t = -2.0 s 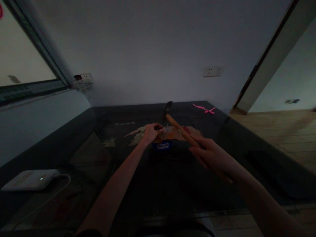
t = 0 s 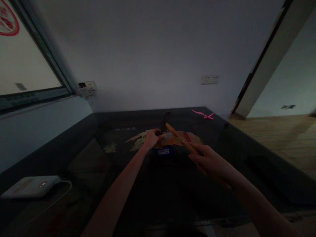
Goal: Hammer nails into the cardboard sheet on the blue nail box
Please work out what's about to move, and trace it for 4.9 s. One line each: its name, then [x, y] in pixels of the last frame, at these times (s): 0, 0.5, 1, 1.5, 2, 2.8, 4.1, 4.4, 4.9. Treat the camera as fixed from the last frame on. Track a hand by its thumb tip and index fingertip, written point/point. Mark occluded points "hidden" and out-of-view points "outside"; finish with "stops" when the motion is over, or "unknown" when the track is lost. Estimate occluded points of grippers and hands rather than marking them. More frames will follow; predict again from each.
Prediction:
wooden-handled hammer: [184, 141] [184, 139] [183, 143] [211, 142] [214, 142] [211, 144] [203, 145] [198, 144] [187, 138]
left hand: [164, 135]/[163, 134] [164, 135]/[164, 135] [164, 135]/[163, 134] [164, 133]/[164, 125] [171, 166]/[172, 163] [172, 167]/[175, 165] [165, 134]/[165, 133] stops
right hand: [188, 156]/[182, 151] [188, 155]/[181, 149] [188, 158]/[183, 151] [210, 161]/[204, 155] [210, 160]/[205, 149] [206, 162]/[204, 155] [199, 163]/[199, 156] [199, 159]/[196, 149] [191, 152]/[184, 144]

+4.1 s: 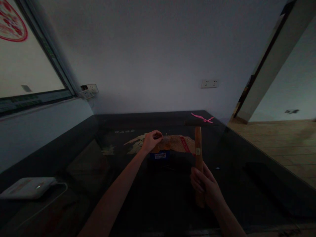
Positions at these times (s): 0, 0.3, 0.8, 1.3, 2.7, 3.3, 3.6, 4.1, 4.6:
wooden-handled hammer: [198, 151] [194, 149] [182, 144] [180, 142] [182, 142] [181, 146] [182, 146] [181, 147] [183, 144]
right hand: [194, 170]/[194, 162] [194, 165]/[191, 155] [185, 158]/[179, 149] [185, 158]/[179, 148] [187, 159]/[181, 146] [186, 160]/[181, 151] [188, 162]/[181, 153] [186, 160]/[180, 155] [187, 160]/[182, 151]

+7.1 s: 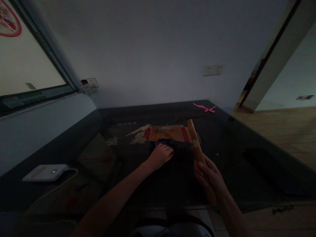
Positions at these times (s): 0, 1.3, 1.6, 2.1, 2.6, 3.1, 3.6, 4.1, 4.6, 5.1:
wooden-handled hammer: [196, 144] [193, 146] [189, 139] [184, 127] [184, 124] [182, 127] [180, 127] [183, 126] [181, 129] [180, 128]
left hand: [172, 156]/[173, 155] [165, 127]/[164, 126] stops
right hand: [197, 162]/[192, 150] [195, 161]/[191, 152] [191, 153]/[187, 148] [186, 140]/[184, 138] [188, 139]/[183, 130] [186, 140]/[179, 131] [186, 140]/[179, 133] [188, 141]/[181, 133] [186, 142]/[180, 134] [185, 142]/[180, 134]

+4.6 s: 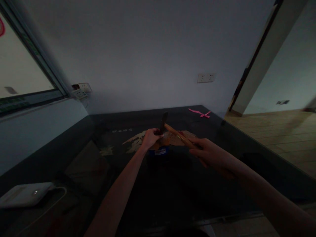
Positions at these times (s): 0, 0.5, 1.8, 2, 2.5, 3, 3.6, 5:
wooden-handled hammer: [183, 138] [182, 137] [183, 136] [182, 141] [182, 138] [181, 140] [183, 136] [201, 133]
left hand: [163, 136]/[163, 135] [163, 136]/[163, 134] [164, 136]/[163, 135] [163, 136]/[163, 134] [163, 136]/[163, 135] [163, 136]/[163, 135] [164, 136]/[163, 135] [155, 133]/[156, 130]
right hand: [190, 152]/[182, 143] [188, 151]/[182, 143] [188, 151]/[183, 144] [187, 154]/[182, 147] [187, 153]/[182, 144] [187, 154]/[182, 145] [188, 151]/[182, 143] [201, 150]/[197, 143]

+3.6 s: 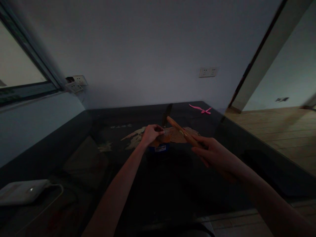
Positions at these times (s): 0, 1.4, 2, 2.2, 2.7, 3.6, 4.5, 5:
wooden-handled hammer: [185, 133] [204, 130] [196, 136] [195, 136] [195, 135] [193, 135] [184, 137] [187, 133]
small metal nail: hidden hidden hidden hidden [171, 148] [164, 131] stops
left hand: [164, 133]/[163, 131] [156, 129]/[157, 126] [167, 161]/[166, 160] [167, 161]/[167, 160] [170, 148]/[169, 146] [165, 130]/[164, 129] stops
right hand: [190, 149]/[184, 140] [204, 148]/[199, 140] [198, 153]/[196, 152] [197, 153]/[194, 150] [197, 152]/[196, 151] [195, 152]/[192, 149] [188, 153]/[184, 145] [193, 149]/[187, 138]

